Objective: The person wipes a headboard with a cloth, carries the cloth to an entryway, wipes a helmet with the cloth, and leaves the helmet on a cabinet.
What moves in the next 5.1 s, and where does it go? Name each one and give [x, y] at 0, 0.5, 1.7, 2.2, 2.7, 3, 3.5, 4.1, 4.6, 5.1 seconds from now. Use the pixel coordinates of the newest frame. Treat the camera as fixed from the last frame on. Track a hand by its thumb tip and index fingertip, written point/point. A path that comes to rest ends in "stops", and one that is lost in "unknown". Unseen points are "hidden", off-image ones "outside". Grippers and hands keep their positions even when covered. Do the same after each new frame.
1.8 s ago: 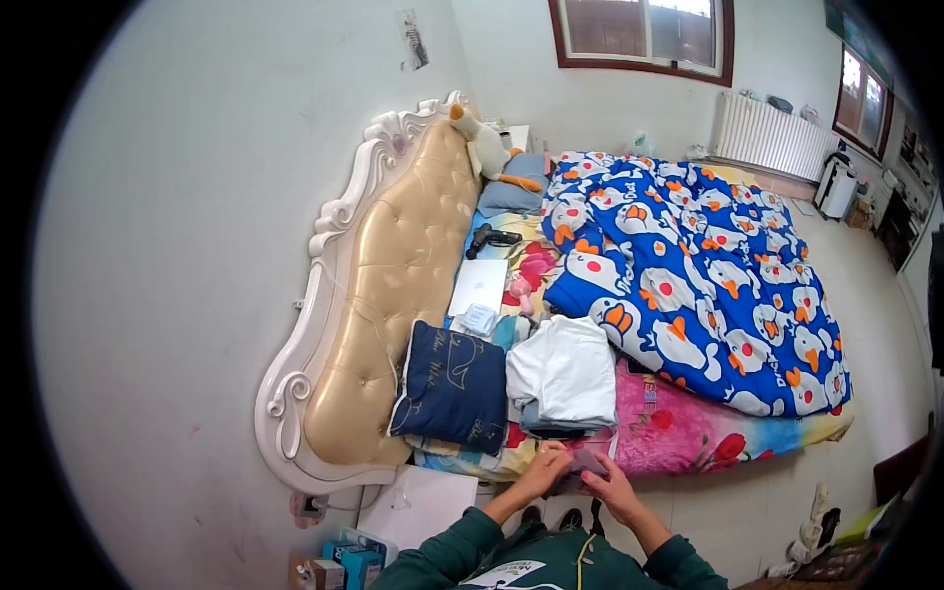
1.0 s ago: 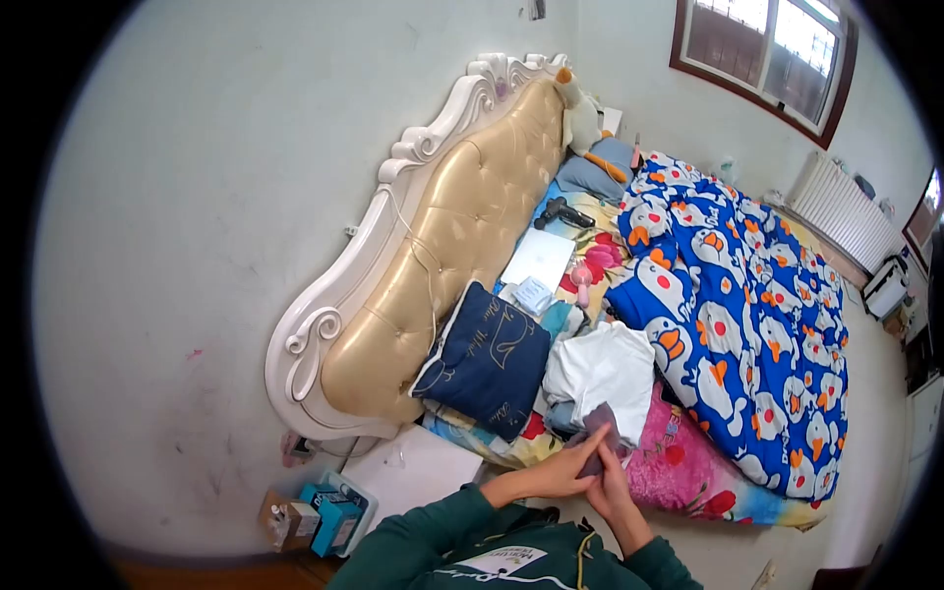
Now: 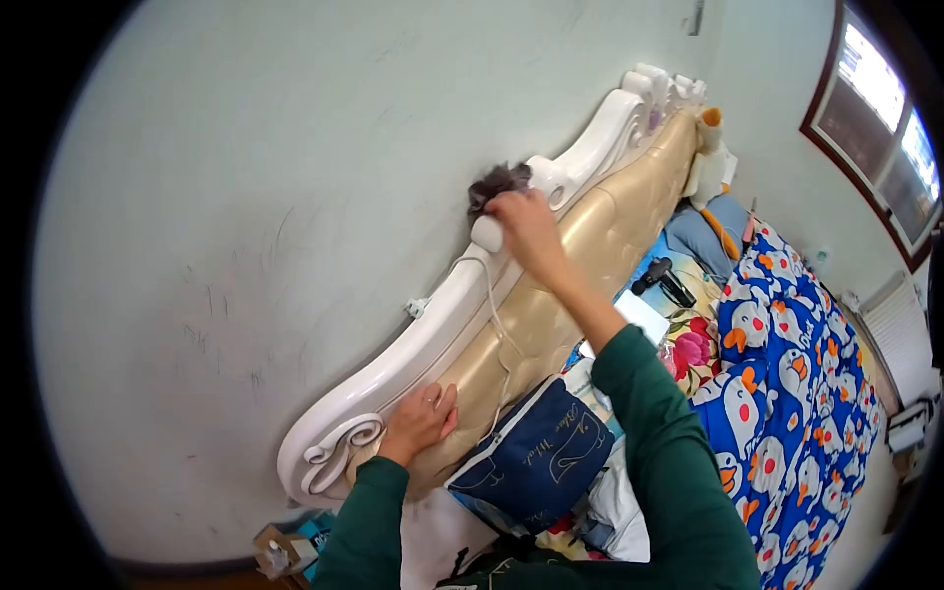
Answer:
purple-grey cloth: [497, 189] [477, 216] [584, 174] [549, 156] [581, 129] [595, 111] [625, 81] [631, 154] [615, 162] [641, 122]
right hand: [494, 212]/[495, 205] [476, 240]/[476, 224] [584, 185]/[583, 180] [561, 152]/[558, 160] [595, 129]/[589, 120] [607, 114]/[603, 104] [632, 85]/[634, 81] [635, 157]/[646, 153] [608, 176]/[609, 178] [630, 128]/[631, 127]

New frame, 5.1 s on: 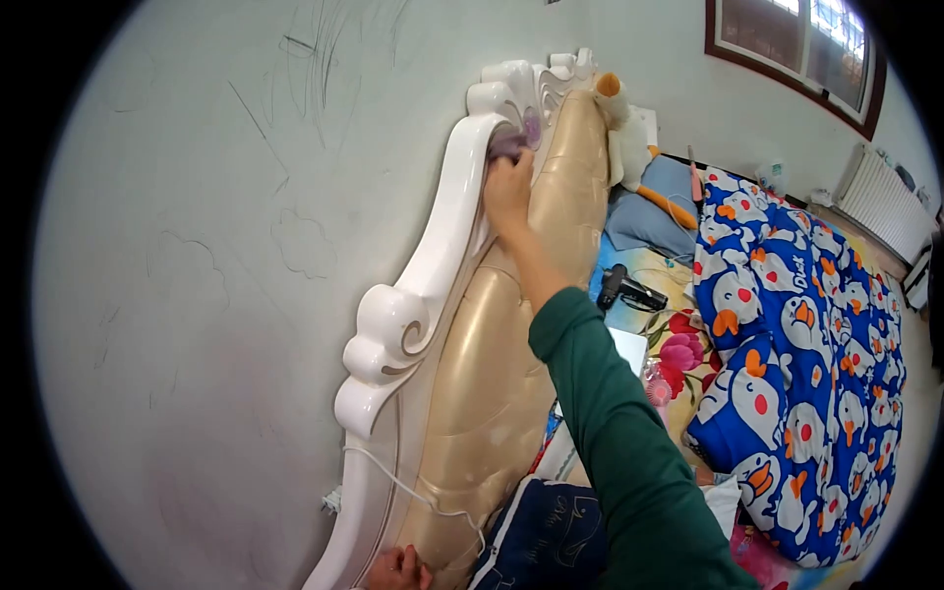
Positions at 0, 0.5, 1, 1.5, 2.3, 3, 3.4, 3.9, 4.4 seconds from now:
purple-grey cloth: [507, 146] [522, 157] [484, 282] [540, 174] [434, 456] [449, 351] [475, 174] [478, 292] [424, 244]
right hand: [496, 163]/[499, 158] [514, 163]/[517, 163] [467, 313]/[475, 308] [527, 190]/[533, 190] [437, 487]/[438, 478] [424, 377]/[432, 348] [444, 199]/[458, 181] [462, 303]/[472, 279] [424, 258]/[433, 226]

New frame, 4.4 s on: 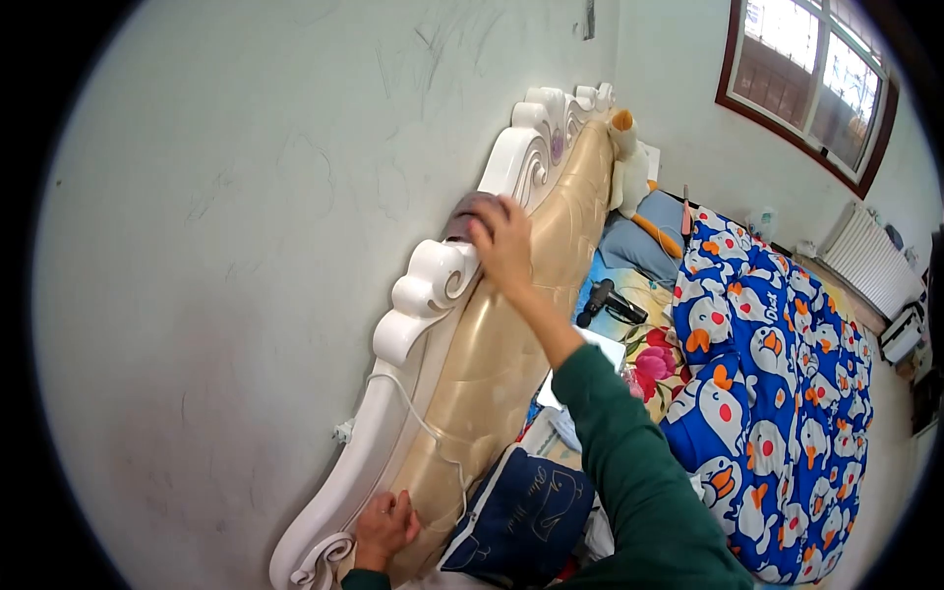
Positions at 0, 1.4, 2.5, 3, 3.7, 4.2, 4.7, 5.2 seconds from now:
purple-grey cloth: [472, 215] [509, 235] [474, 406] [423, 361] [401, 449] [385, 465] [382, 511] outside
left hand: [412, 515]/[406, 496] [411, 511]/[405, 493] [410, 515]/[403, 500] [406, 513]/[402, 498] outside outside outside outside
right hand: [471, 226]/[481, 204] [498, 252]/[503, 254] [451, 427]/[460, 410] [423, 375]/[429, 355] [393, 469]/[397, 455] [380, 480]/[383, 464] [381, 518]/[379, 509] [331, 581]/[313, 570]

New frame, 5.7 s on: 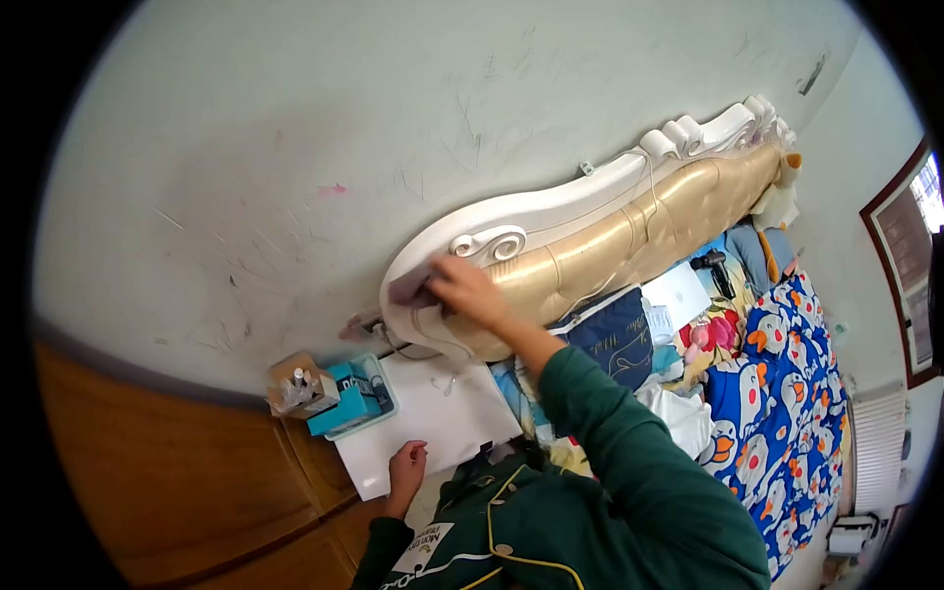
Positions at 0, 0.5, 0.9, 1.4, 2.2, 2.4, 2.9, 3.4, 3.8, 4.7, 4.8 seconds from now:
purple-grey cloth: [417, 286] [517, 263] [470, 418] [583, 482] [626, 578] outside outside outside outside outside outside
left hand: [422, 449]/[424, 443] [421, 451]/[421, 446] [461, 409]/[464, 401] [583, 483]/[590, 485] [644, 570]/[638, 574] outside outside outside outside outside outside
right hand: [442, 292]/[429, 277] [510, 280]/[516, 267] [464, 399]/[464, 393] [581, 495]/[587, 487] outside outside outside outside outside unknown

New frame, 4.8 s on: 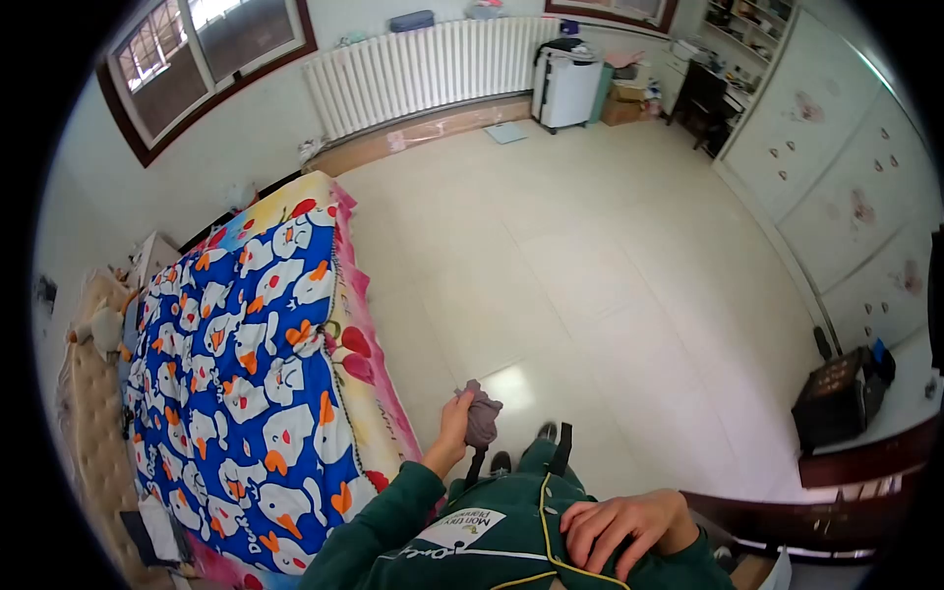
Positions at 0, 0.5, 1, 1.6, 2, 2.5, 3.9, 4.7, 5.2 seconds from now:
purple-grey cloth: [479, 416] [446, 272] [361, 206] [329, 150] [299, 157] [263, 126] [141, 210] [104, 260] [94, 286]
left hand: [469, 391]/[478, 394] [429, 258]/[438, 261] [346, 199]/[354, 201] [318, 147]/[322, 150] [288, 157]/[292, 160] [257, 126]/[260, 128] [137, 211]/[136, 214] [105, 260]/[103, 264] [91, 287]/[92, 291]
right hand: [623, 578]/[594, 574] [555, 176]/[553, 186] [411, 81]/[408, 90] [360, 41]/[355, 46] [325, 46]/[325, 49] [267, 86]/[265, 91] [145, 204]/[145, 209] [101, 255]/[101, 262] [91, 274]/[91, 277]

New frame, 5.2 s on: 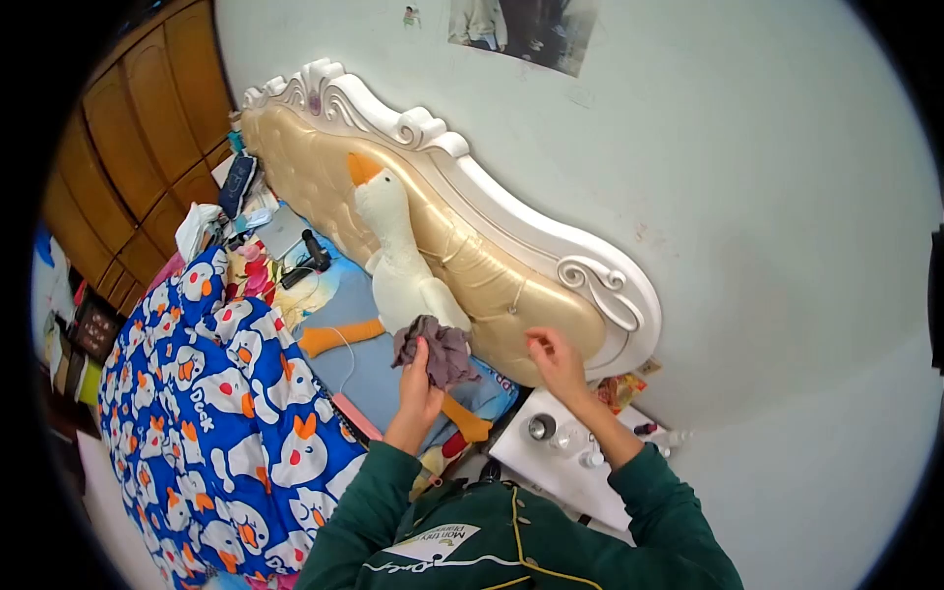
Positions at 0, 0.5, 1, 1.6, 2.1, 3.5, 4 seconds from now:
purple-grey cloth: [435, 351] [480, 217] [458, 139] [401, 118] [441, 124] [411, 144] [390, 120]
left hand: [421, 339]/[434, 332] [480, 224]/[481, 201] [454, 143]/[461, 127] [400, 127]/[399, 105] [429, 129]/[433, 118] [396, 152]/[400, 128] [391, 122]/[388, 118]
right hand: [531, 344]/[529, 336] [480, 275]/[481, 267] [481, 278]/[474, 263] stops

